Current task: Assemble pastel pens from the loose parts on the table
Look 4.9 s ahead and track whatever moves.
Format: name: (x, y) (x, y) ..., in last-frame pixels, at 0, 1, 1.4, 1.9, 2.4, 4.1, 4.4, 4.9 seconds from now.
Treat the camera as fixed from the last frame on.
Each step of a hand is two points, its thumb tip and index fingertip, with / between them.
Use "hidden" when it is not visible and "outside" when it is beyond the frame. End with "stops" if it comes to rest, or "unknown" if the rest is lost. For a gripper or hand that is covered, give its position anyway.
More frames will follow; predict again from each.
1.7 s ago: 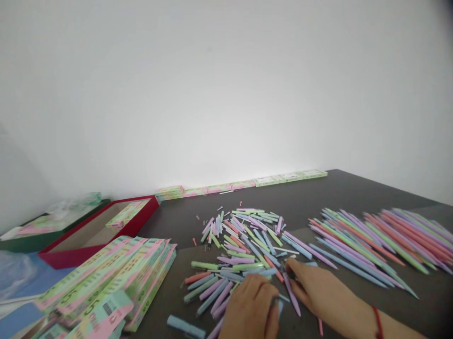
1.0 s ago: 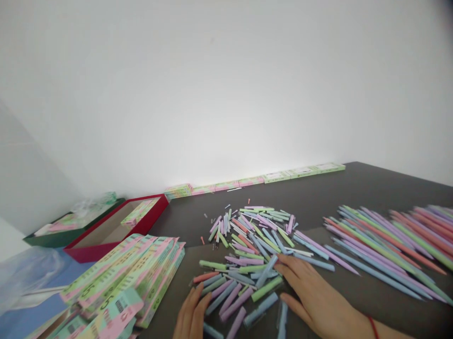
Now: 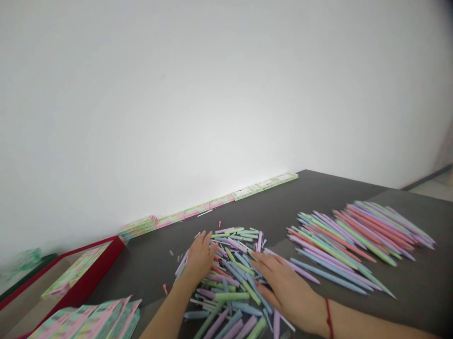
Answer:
green pen barrel: hidden hidden (240, 259) (254, 289) (252, 295) (257, 272) (257, 275) (261, 269)
pile of pastel pen parts: (230, 287) (223, 279) stops
left hand: (213, 246)/(212, 237) (244, 240)/(241, 237) (240, 268)/(241, 271) unknown
right hand: (260, 287)/(250, 267) (254, 321)/(239, 291) (259, 277)/(253, 268) (256, 283)/(251, 283) (251, 290)/(246, 287) (262, 265)/(260, 270) (263, 263)/(261, 272) (265, 257)/(265, 269)

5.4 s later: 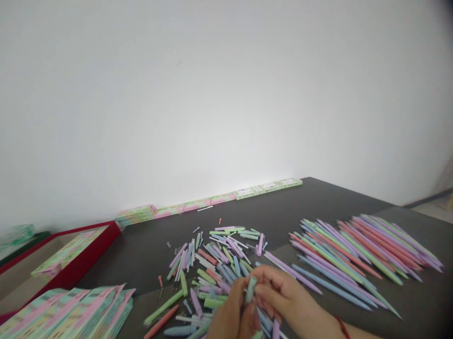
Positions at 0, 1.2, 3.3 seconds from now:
green pen barrel: (251, 289) (231, 282) (213, 284)
left hand: (254, 301)/(258, 293) (236, 282)/(238, 297) (211, 263)/(218, 289)
right hand: (253, 278)/(250, 283) (246, 279)/(243, 277) (265, 284)/(256, 281)

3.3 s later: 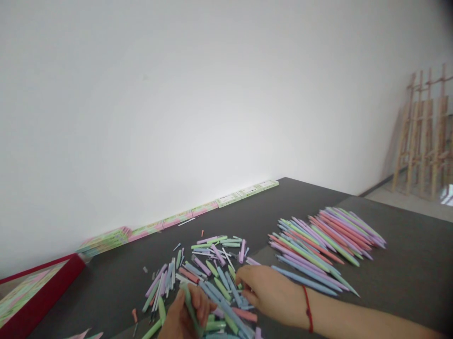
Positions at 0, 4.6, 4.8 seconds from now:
white pen refill: hidden (239, 317) (241, 336)
left hand: (188, 285)/(198, 312) (205, 307)/(212, 296) unknown
right hand: (247, 295)/(238, 293) (243, 290)/(243, 295) (238, 319)/(234, 322)

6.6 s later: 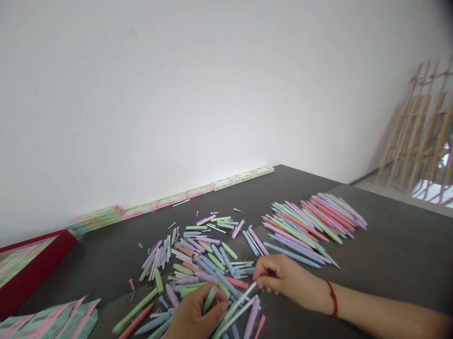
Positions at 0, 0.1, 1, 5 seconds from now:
green pen barrel: (210, 299) (213, 302) hidden (194, 284)
white pen refill: (239, 315) (239, 315) (234, 305) (242, 281)
white pen refill: (239, 302) (241, 304) (229, 298) (213, 261)
right hand: (261, 284)/(258, 287) (263, 289)/(260, 292) (244, 282)/(245, 286) (247, 254)/(246, 263)

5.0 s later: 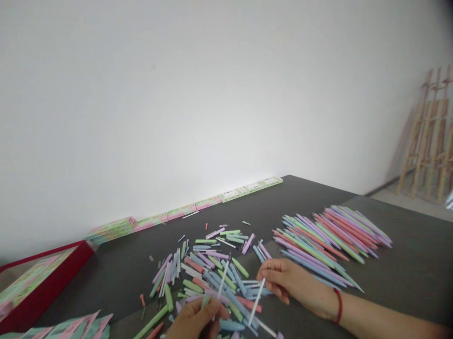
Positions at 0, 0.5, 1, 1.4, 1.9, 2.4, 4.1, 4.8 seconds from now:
green pen barrel: (205, 302) (194, 294) (199, 297) (202, 300) (205, 303) hidden hidden hidden
white pen refill: (256, 301) (290, 330) stops
white pen refill: (224, 277) (209, 269) (214, 272) (218, 274) (224, 278) hidden (231, 310) (240, 275)
white pen refill: (264, 327) (264, 327) (253, 285) (248, 292) (241, 258) (238, 273) (249, 329) (257, 318)
left hand: (221, 296)/(225, 317) (211, 287)/(215, 298) (215, 290)/(220, 304) (219, 294)/(224, 305) (221, 298)/(228, 305) unknown
right hand: (259, 271)/(259, 281) (275, 303)/(271, 302) (274, 290)/(270, 289) (265, 314)/(260, 315) (237, 267)/(237, 276) (234, 280)/(231, 291) (232, 293)/(239, 298) (235, 248)/(239, 254)

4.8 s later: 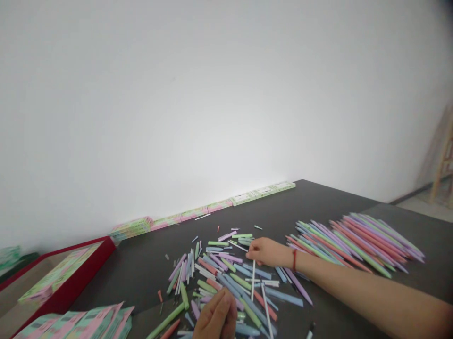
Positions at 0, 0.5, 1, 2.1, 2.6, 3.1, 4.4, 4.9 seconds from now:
green pen barrel: hidden (220, 315) (224, 316) (234, 328) (234, 326) (234, 324) (227, 311) (228, 318)
white pen refill: (253, 280) (252, 281) (250, 283) (243, 300) (242, 298) (240, 301) (230, 290) (232, 293)
right hand: (248, 252)/(253, 258) (221, 250)/(222, 245) (261, 261)/(261, 265) (244, 278)/(244, 286) (245, 274)/(237, 291) (242, 283)/(232, 293) (241, 247)/(240, 239) (248, 243)/(253, 255)

